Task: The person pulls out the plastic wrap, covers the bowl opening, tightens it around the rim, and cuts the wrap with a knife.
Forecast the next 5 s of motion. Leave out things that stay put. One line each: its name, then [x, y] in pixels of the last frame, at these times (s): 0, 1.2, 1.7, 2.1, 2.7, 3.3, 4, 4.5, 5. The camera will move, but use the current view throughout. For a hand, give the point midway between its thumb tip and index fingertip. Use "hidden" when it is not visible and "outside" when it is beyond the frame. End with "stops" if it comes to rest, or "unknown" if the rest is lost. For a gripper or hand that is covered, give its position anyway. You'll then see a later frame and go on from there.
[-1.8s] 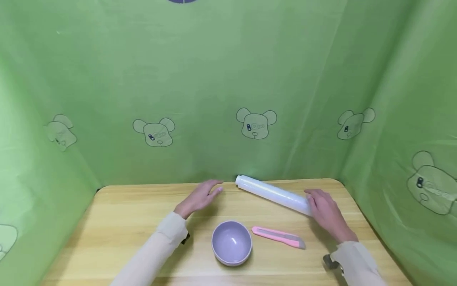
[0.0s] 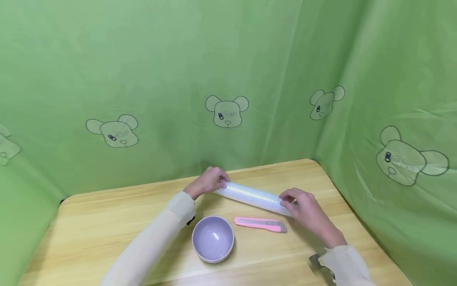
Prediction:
roll of clear plastic wrap: [253, 198] [254, 209] [252, 208] [252, 208] [253, 208] [254, 208] [252, 202] [242, 203] [241, 205]
left hand: [239, 183] [236, 192] [236, 193] [236, 194] [238, 194] [238, 195] [234, 195] [225, 196] [225, 199]
right hand: [292, 200] [292, 208] [287, 207] [283, 208] [279, 205] [275, 207] [270, 202] [264, 200] [265, 200]

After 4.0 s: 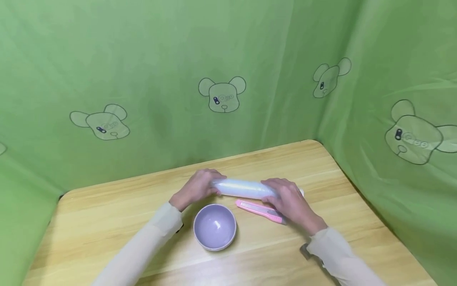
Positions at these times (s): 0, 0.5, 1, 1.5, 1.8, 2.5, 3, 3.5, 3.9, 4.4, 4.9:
roll of clear plastic wrap: [253, 190] [243, 191] [243, 193] stops
left hand: [235, 184] [226, 185] [225, 188] [225, 188] [226, 189] [226, 187] [225, 187] [223, 187] [220, 189] [219, 189] [217, 184]
right hand: [272, 189] [266, 187] [267, 187] [267, 187] [268, 186] [272, 184] [295, 190] stops

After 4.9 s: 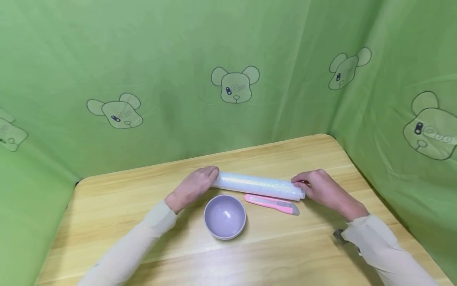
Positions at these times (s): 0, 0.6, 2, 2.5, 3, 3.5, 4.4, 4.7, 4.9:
roll of clear plastic wrap: [255, 185] [251, 183] [251, 184] [252, 187] [245, 186] [231, 182] stops
left hand: [226, 175] [227, 177] [225, 171] [229, 168] [223, 164] [215, 170] [218, 170] [235, 176] [241, 177]
right hand: [304, 182] [270, 180] [268, 181] [252, 182] [246, 176] [230, 171] [244, 177] stops

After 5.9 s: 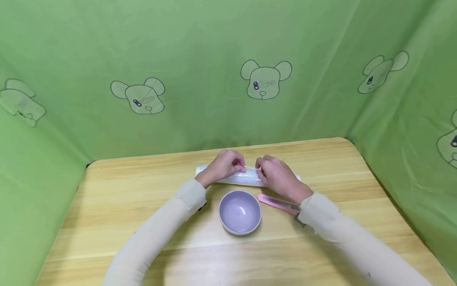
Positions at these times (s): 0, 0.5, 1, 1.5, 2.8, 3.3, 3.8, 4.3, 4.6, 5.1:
left hand: [256, 168] [256, 165] [257, 166] [255, 167] [238, 167] [239, 166] [238, 165] [245, 172] [249, 177] [248, 177]
right hand: [269, 170] [275, 178] [276, 174] [276, 165] [287, 173] [284, 177] [282, 171] [281, 169] [280, 175] [293, 178]

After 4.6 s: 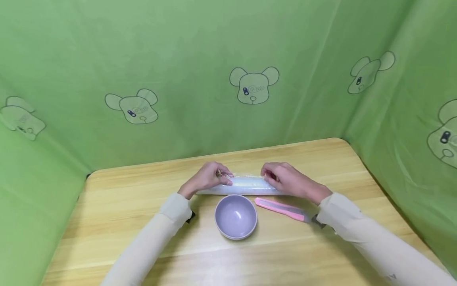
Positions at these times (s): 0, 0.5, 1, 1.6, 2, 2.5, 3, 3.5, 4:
left hand: [244, 181] [243, 180] [243, 182] [243, 183] [243, 183] [244, 183] [243, 183] [240, 179] [226, 171]
right hand: [274, 178] [287, 180] [287, 180] [291, 180] [290, 178] [295, 185] [300, 174] [294, 166] [292, 164]

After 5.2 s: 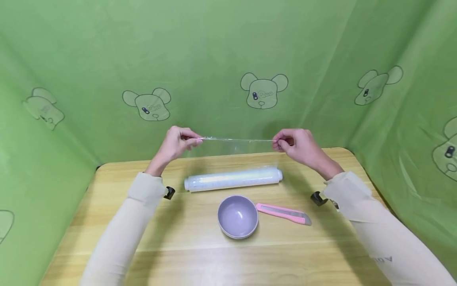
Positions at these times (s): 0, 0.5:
left hand: [213, 141] [207, 128]
right hand: [286, 144] [284, 133]

